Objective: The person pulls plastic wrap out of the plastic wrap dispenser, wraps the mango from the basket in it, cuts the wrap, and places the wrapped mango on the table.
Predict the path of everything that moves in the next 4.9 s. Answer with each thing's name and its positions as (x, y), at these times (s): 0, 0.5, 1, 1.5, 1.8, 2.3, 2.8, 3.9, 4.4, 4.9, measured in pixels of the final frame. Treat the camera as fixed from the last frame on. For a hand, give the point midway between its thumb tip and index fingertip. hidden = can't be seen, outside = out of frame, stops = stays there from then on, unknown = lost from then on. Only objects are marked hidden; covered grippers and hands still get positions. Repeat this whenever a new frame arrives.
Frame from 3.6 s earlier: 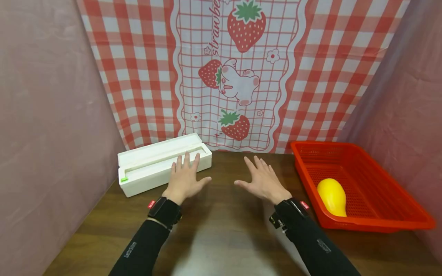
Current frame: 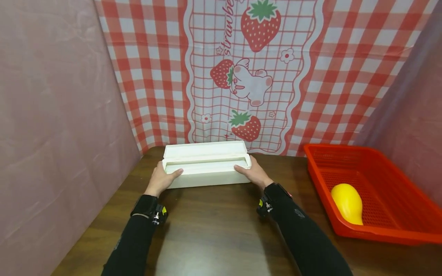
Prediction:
white plastic wrap dispenser: (207, 164) (218, 163) (231, 162) (240, 161) (244, 159) (246, 158) stops
left hand: (177, 165) (190, 162) (203, 159) (213, 157) (217, 155) (219, 154) (220, 152) (229, 154) (227, 152) (224, 151)
right hand: (244, 160) (256, 162) (269, 163) (277, 162) (282, 161) (284, 159) (284, 158) (276, 158) stops

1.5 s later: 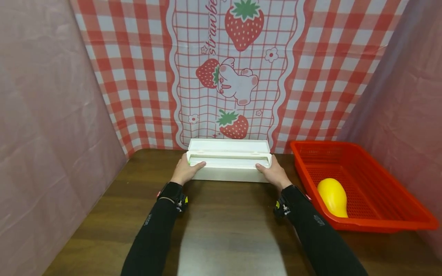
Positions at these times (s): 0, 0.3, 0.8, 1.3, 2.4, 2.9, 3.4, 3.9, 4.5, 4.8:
left hand: (202, 157) (205, 156) (208, 154) (209, 153) (217, 154) (215, 152) stops

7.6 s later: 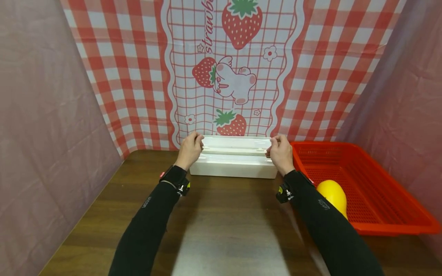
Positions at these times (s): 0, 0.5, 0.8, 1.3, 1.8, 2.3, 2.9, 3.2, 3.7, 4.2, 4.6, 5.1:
clear plastic wrap sheet: (235, 151) (236, 151) (235, 151) (235, 150) (235, 149) (235, 147) (234, 145) (235, 144) (234, 142) (235, 139) stops
left hand: (207, 137) (211, 142) (207, 141) (205, 139) (204, 137) (203, 135) (203, 131) (202, 129) (200, 125) (200, 122) (199, 119) (199, 116)
right hand: (274, 139) (271, 142) (269, 148) (273, 142) (275, 139) (275, 136) (277, 133) (278, 131) (279, 128) (281, 124) (282, 122) (284, 119)

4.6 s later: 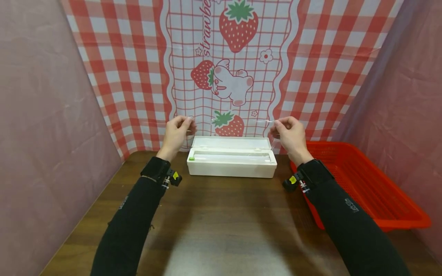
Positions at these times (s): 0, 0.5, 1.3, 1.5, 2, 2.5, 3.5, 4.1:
left hand: (197, 120) (197, 117) (195, 115) (195, 113) (193, 111) (192, 110) (187, 112) (185, 116)
right hand: (278, 122) (279, 120) (282, 116) (283, 115) (285, 112) (288, 111) (293, 115) (297, 121)

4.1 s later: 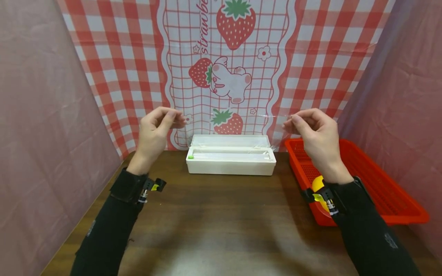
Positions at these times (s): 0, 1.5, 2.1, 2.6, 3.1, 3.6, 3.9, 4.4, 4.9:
clear plastic wrap sheet: (233, 133) (233, 167) (232, 188) (231, 200) stops
left hand: (183, 114) (193, 149) (199, 184) (199, 214) (200, 229) (197, 233) (195, 238) (196, 243) (198, 242)
right hand: (295, 118) (282, 163) (277, 196) (276, 224) (275, 239) (275, 241) (278, 244) (278, 246) (274, 247)

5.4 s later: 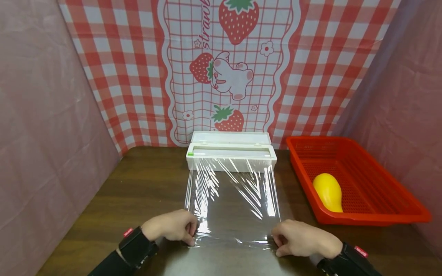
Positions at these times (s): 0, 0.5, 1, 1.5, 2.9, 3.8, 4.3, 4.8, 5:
yellow mango: (328, 192) (328, 192) (328, 192) (328, 192) (328, 192) (328, 194) (333, 196) (333, 186) (332, 182)
right hand: (281, 250) (281, 247) (287, 245) (266, 234) (293, 195) (321, 182) (323, 183) unknown

